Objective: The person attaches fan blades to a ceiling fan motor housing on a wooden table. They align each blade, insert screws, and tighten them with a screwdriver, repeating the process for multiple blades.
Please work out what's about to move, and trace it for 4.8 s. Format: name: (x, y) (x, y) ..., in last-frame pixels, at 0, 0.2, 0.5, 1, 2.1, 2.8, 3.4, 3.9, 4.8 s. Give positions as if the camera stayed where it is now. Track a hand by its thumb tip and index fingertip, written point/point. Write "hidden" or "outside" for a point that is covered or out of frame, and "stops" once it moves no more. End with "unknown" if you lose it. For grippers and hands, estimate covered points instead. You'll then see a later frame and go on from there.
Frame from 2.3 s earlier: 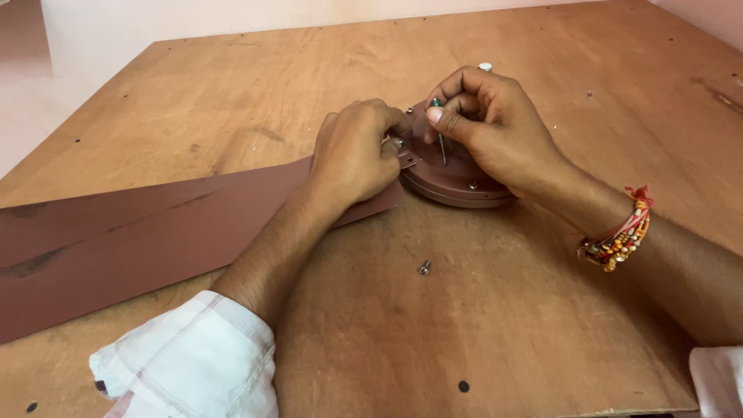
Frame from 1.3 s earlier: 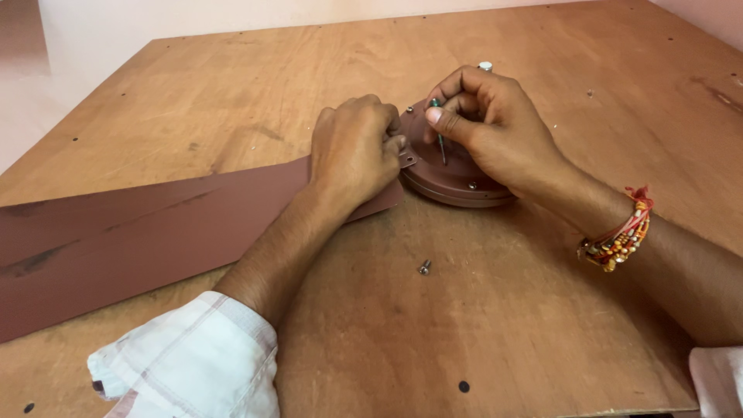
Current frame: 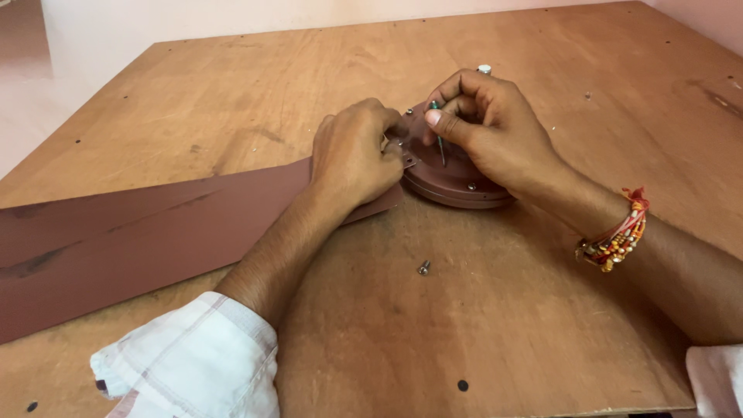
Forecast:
left hand: (393, 144)/(398, 137) (404, 145)/(384, 144) (394, 145)/(396, 141) (401, 141)/(386, 140) (402, 140)/(383, 142) (403, 143)/(384, 142) (399, 137)/(382, 140) (391, 140)/(396, 140) (391, 140)/(394, 139)

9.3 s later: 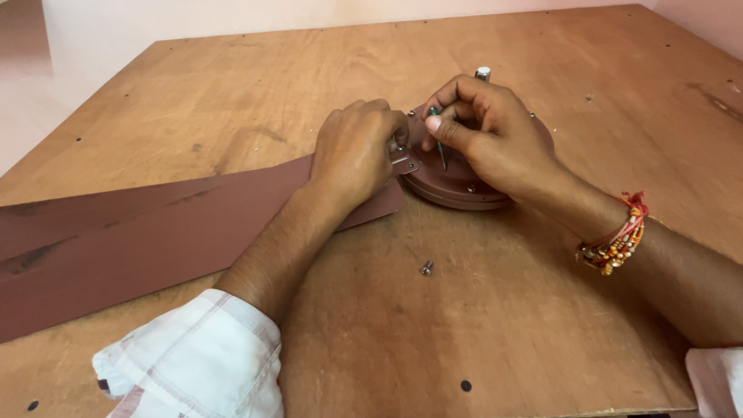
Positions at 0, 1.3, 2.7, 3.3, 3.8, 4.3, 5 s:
small silver screw: (427, 268) (427, 268) hidden (403, 162) hidden hidden hidden
left hand: (390, 148)/(397, 142) (399, 144)/(394, 145) (416, 275)/(433, 279) (396, 162)/(406, 149) (399, 154)/(409, 156) (408, 152)/(407, 165) (422, 143)/(407, 164)
right hand: (428, 121)/(428, 120) (424, 129)/(420, 123) (446, 110)/(434, 113) (445, 112)/(433, 116) stops

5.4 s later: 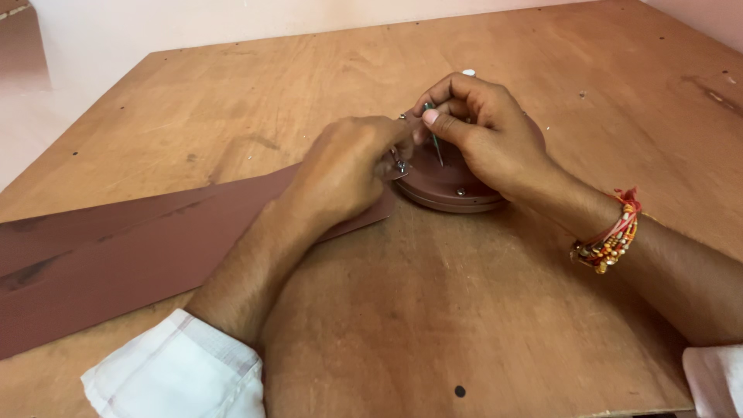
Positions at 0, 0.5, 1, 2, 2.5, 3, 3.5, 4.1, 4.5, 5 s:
left hand: (392, 163)/(402, 153) (409, 171)/(395, 162) (414, 173)/(392, 165) (381, 163)/(405, 148) (403, 165)/(403, 154) (404, 161)/(408, 161) (401, 166)/(407, 146) (404, 165)/(398, 158) (403, 169)/(401, 157) (407, 168)/(394, 159)

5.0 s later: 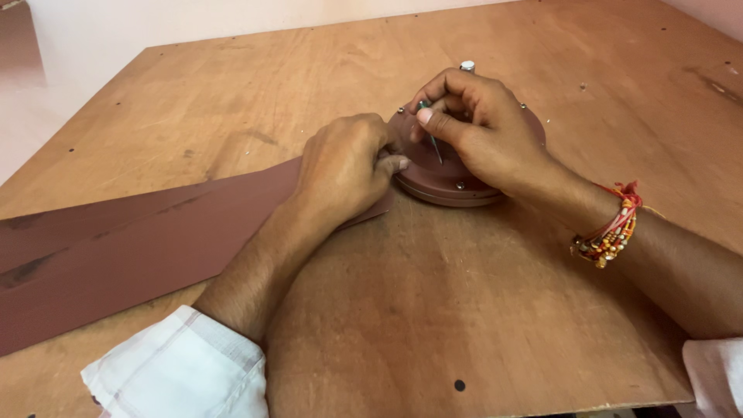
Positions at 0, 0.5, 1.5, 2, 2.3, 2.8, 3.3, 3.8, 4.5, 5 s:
left hand: (404, 164)/(391, 155) (407, 165)/(388, 155) (398, 168)/(396, 160) (409, 162)/(390, 157) (405, 164)/(394, 157) (408, 157)/(396, 135) (406, 161)/(389, 156) (409, 160)/(387, 154) (409, 160)/(385, 157) (404, 161)/(395, 139)
right hand: (422, 112)/(415, 112) (421, 115)/(414, 113) outside/(549, 15) (529, 124)/(521, 116) (517, 138)/(517, 110) (510, 138)/(517, 115) (518, 139)/(520, 116) stops

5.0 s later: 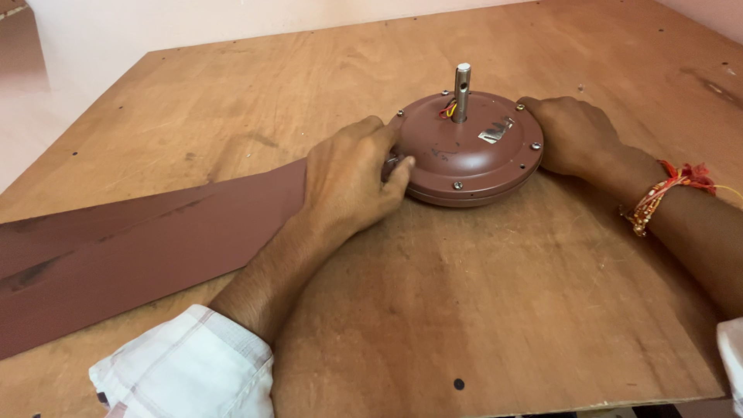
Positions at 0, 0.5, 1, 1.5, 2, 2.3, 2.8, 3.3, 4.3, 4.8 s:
left hand: (404, 163)/(394, 141) (399, 163)/(391, 155) (405, 163)/(387, 165) (408, 162)/(394, 135) (396, 162)/(392, 157) (409, 162)/(392, 152) (400, 163)/(392, 158) (406, 168)/(384, 163) (405, 163)/(387, 161) (389, 163)/(397, 160)

